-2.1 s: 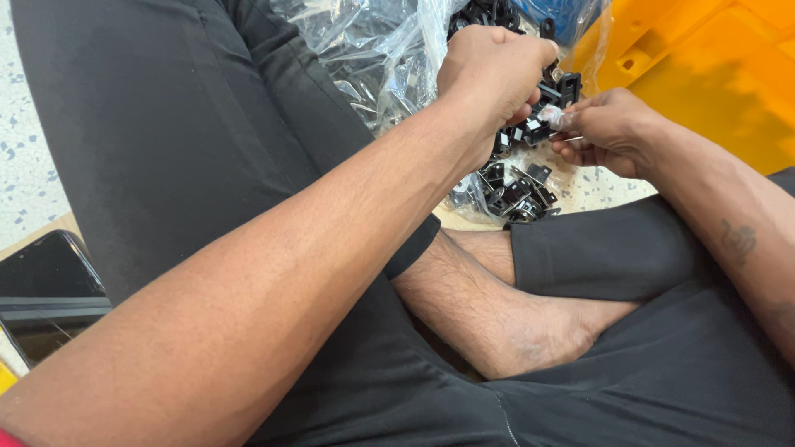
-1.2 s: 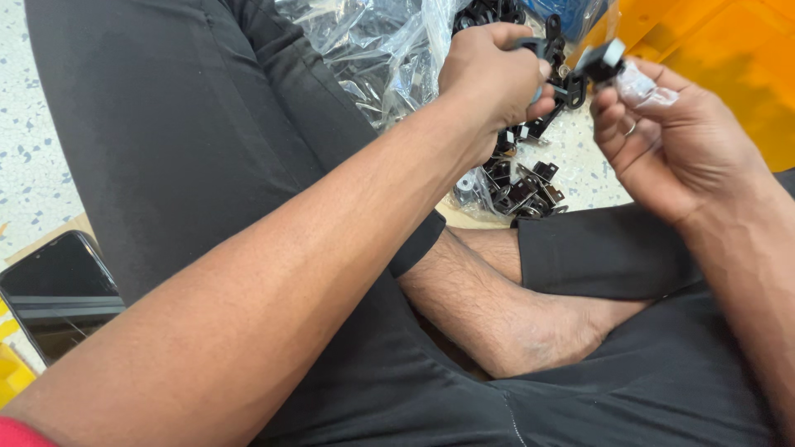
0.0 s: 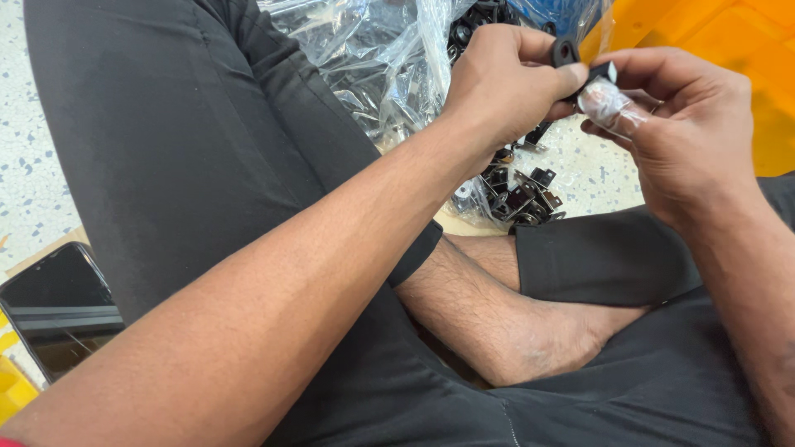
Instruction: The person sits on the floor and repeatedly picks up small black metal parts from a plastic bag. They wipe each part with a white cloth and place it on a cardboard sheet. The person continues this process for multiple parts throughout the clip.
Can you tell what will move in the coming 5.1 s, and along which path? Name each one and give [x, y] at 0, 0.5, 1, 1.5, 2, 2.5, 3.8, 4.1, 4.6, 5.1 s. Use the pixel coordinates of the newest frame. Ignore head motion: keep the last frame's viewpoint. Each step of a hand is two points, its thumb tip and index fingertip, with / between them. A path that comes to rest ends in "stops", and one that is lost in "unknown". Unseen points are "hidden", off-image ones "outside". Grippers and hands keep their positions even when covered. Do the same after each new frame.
black metal bracket with white pad: [600, 77] [601, 81] [593, 108] [604, 77] [600, 77] [609, 103] [592, 128] [579, 128] [564, 71] [565, 80]
black rubber strap: [565, 60] [582, 68] [620, 56] [589, 90] [576, 79] [586, 110] [604, 97] [578, 100] [587, 92] [586, 106]
left hand: [581, 72]/[576, 65] [585, 41]/[582, 65] [605, 72]/[608, 56] [601, 35]/[581, 90] [603, 65]/[593, 63] [604, 51]/[589, 95] [603, 98]/[592, 94] [595, 82]/[589, 94] [590, 83]/[588, 58] [580, 107]/[588, 77]
right hand: [596, 99]/[601, 68] [606, 90]/[607, 63] [617, 99]/[594, 87] [608, 85]/[616, 55] [614, 78]/[616, 57] [646, 88]/[624, 60] [632, 54]/[619, 50] [619, 78]/[607, 78] [613, 76]/[604, 77] [613, 76]/[598, 67]

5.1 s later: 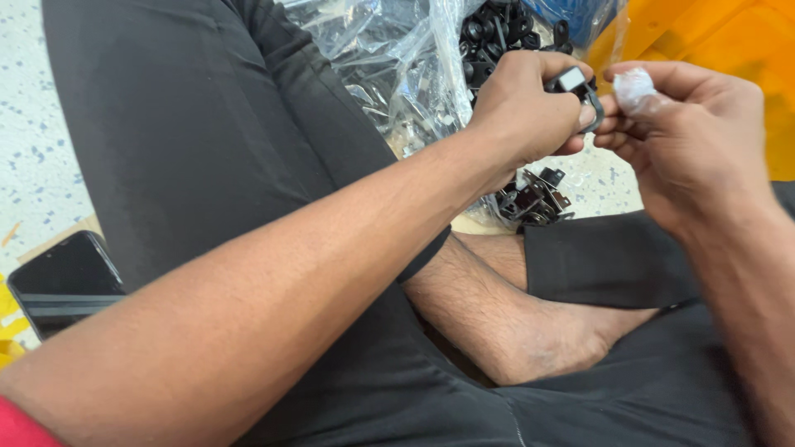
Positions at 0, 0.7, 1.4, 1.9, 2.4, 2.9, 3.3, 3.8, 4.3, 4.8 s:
black metal bracket with white pad: hidden hidden hidden hidden hidden hidden [547, 149] [547, 149] [550, 146] [611, 83]
black rubber strap: hidden hidden hidden hidden hidden hidden hidden [537, 93] [525, 59] [544, 70]
left hand: [586, 110]/[595, 81] [593, 114]/[600, 105] [541, 25]/[524, 60] [547, 34]/[533, 69] [550, 61]/[541, 87] [545, 66]/[534, 89] [552, 71]/[541, 98] [545, 64]/[525, 74] [529, 67]/[519, 35] [531, 83]/[543, 81]
right hand: [620, 80]/[605, 71] [637, 83]/[609, 77] outside [581, 123]/[570, 89] [538, 157]/[539, 118] [554, 146]/[547, 106] [591, 105]/[586, 72] [601, 92]/[593, 71] [552, 160]/[552, 147] [598, 106]/[624, 69]

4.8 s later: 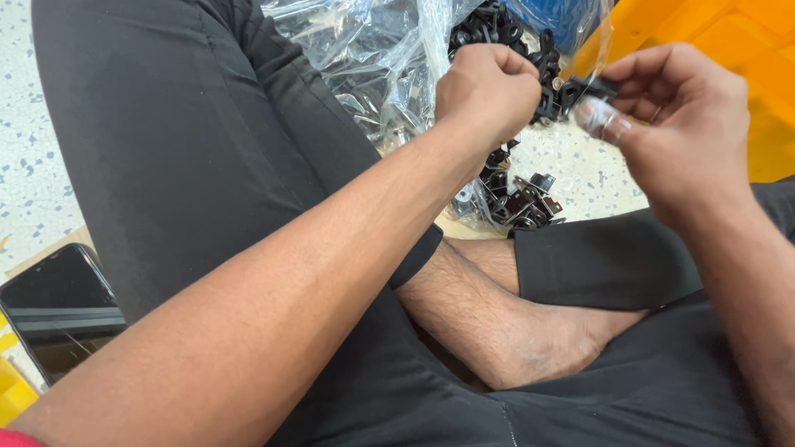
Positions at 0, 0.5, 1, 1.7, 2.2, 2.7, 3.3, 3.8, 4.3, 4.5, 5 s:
black metal bracket with white pad: [596, 91] [577, 108] [593, 99] [608, 90] [606, 84] [610, 55] [593, 110] [603, 122] [575, 151] [576, 95] [560, 81]
black rubber strap: [533, 77] [552, 88] [578, 94] [578, 92] [577, 87] [584, 72] [582, 125] [585, 124] [589, 116] [552, 103] [585, 105]
left hand: [520, 89]/[532, 87] [563, 105]/[549, 99] [591, 74]/[577, 83] [588, 36]/[548, 96] [610, 83]/[590, 82] [604, 44]/[598, 53] [591, 71]/[597, 85] [602, 87]/[591, 93] [590, 114]/[575, 111] [586, 67]/[576, 93] [577, 95]/[582, 76]
right hand: [586, 112]/[609, 76] [564, 134]/[569, 100] [601, 108]/[597, 78] [610, 106]/[605, 74] [612, 88]/[605, 66] [623, 88]/[612, 75] [621, 86]/[605, 74] [630, 67]/[612, 58] [618, 82]/[602, 82] [609, 86]/[601, 82] [610, 95]/[598, 87]

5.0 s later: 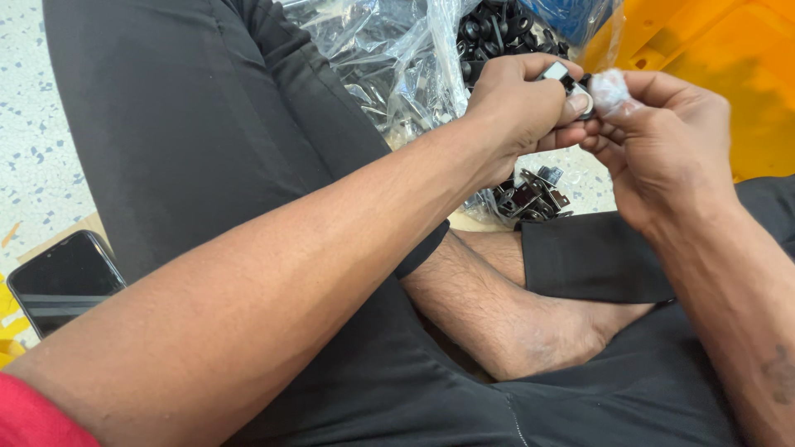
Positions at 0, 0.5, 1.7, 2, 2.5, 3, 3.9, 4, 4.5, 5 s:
black metal bracket with white pad: [558, 78] [575, 96] hidden hidden hidden hidden hidden hidden hidden hidden
black rubber strap: [584, 102] [593, 126] hidden hidden hidden hidden hidden hidden hidden hidden
black metal bracket with white pad: hidden hidden hidden hidden hidden hidden [597, 104] [590, 100] [603, 95] [610, 84]
black rubber strap: hidden hidden hidden hidden hidden [541, 73] [565, 85] [559, 82] [589, 82] [592, 79]
left hand: [576, 92]/[582, 73] [587, 119]/[601, 97] [493, 37]/[502, 57] [508, 42]/[513, 65] [541, 58]/[527, 82] [521, 65]/[534, 69] [574, 97]/[573, 81] [567, 97]/[565, 82] [604, 62]/[595, 70] [610, 53]/[599, 71]
right hand: [609, 92]/[597, 84] [609, 92]/[599, 81] outside [561, 111]/[563, 78] [597, 95]/[589, 77] [574, 141]/[563, 118] [613, 112]/[609, 90] [606, 117]/[598, 92] [610, 101]/[605, 69] [624, 94]/[623, 60]

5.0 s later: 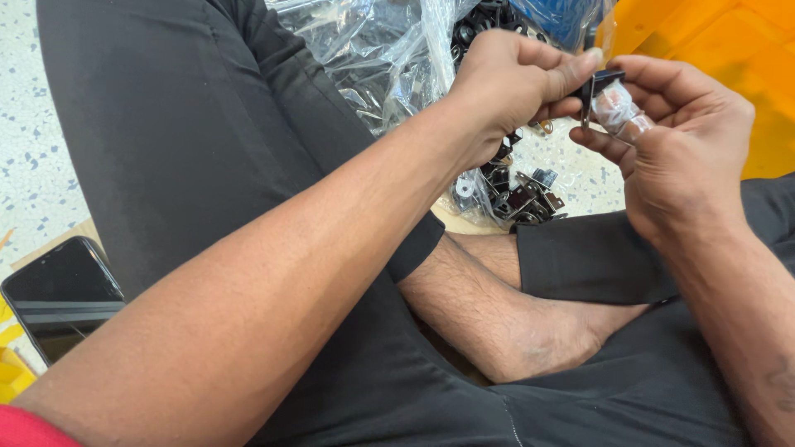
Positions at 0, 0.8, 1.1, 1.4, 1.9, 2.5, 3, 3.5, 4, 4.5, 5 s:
black metal bracket with white pad: [598, 89] [600, 88] [597, 84] [594, 93] [598, 64] [593, 99] [597, 114] [575, 137] [565, 73] [563, 84] [579, 93]
black rubber strap: [581, 84] [573, 89] [583, 102] [576, 98] [575, 75] [586, 117] [583, 121] [587, 107] [588, 93] [580, 116] [596, 126]
left hand: [597, 60]/[587, 77] [582, 45]/[541, 107] [593, 65]/[575, 95] [593, 91]/[573, 87] [586, 56]/[586, 59] [591, 63]/[595, 82] [598, 77]/[593, 86] [591, 105]/[577, 107] [595, 92]/[583, 76] [581, 107]/[591, 80] [590, 119]/[596, 120]
right hand: [611, 99]/[610, 67] [614, 94]/[608, 67] [595, 96]/[605, 70] [605, 92]/[602, 81] [603, 96]/[591, 82] [624, 81]/[603, 71] [636, 74]/[613, 63] [622, 75]/[601, 72] [621, 90]/[607, 89] [596, 94]/[587, 81] [605, 82]/[589, 72]

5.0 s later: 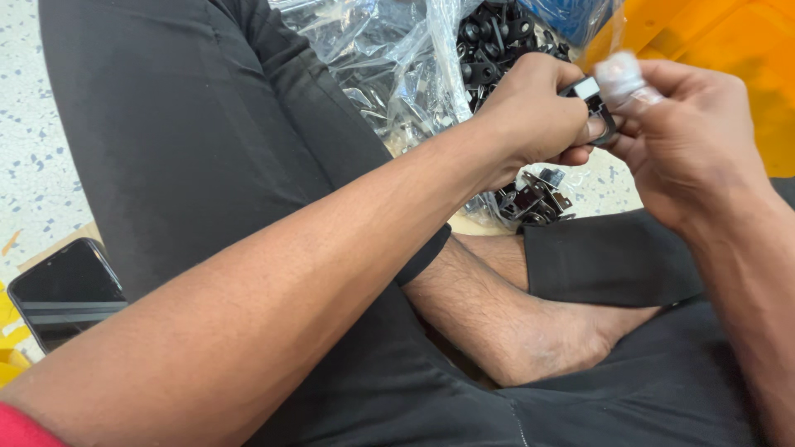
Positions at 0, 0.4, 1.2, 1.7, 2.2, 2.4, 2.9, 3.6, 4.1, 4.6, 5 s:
black rubber strap: hidden hidden hidden hidden hidden hidden [571, 133] [503, 40] [508, 49] hidden hidden
black metal bracket with white pad: hidden hidden hidden hidden hidden hidden hidden hidden hidden [523, 164] [607, 88]
left hand: [596, 118]/[602, 119] [600, 113]/[605, 67] [580, 37]/[543, 64] [538, 6]/[534, 52] [548, 28]/[541, 62] [552, 35]/[543, 64] [589, 102]/[547, 113] [479, 31]/[496, 39] [503, 47]/[490, 38] [494, 45]/[491, 32] [528, 86]/[531, 83]

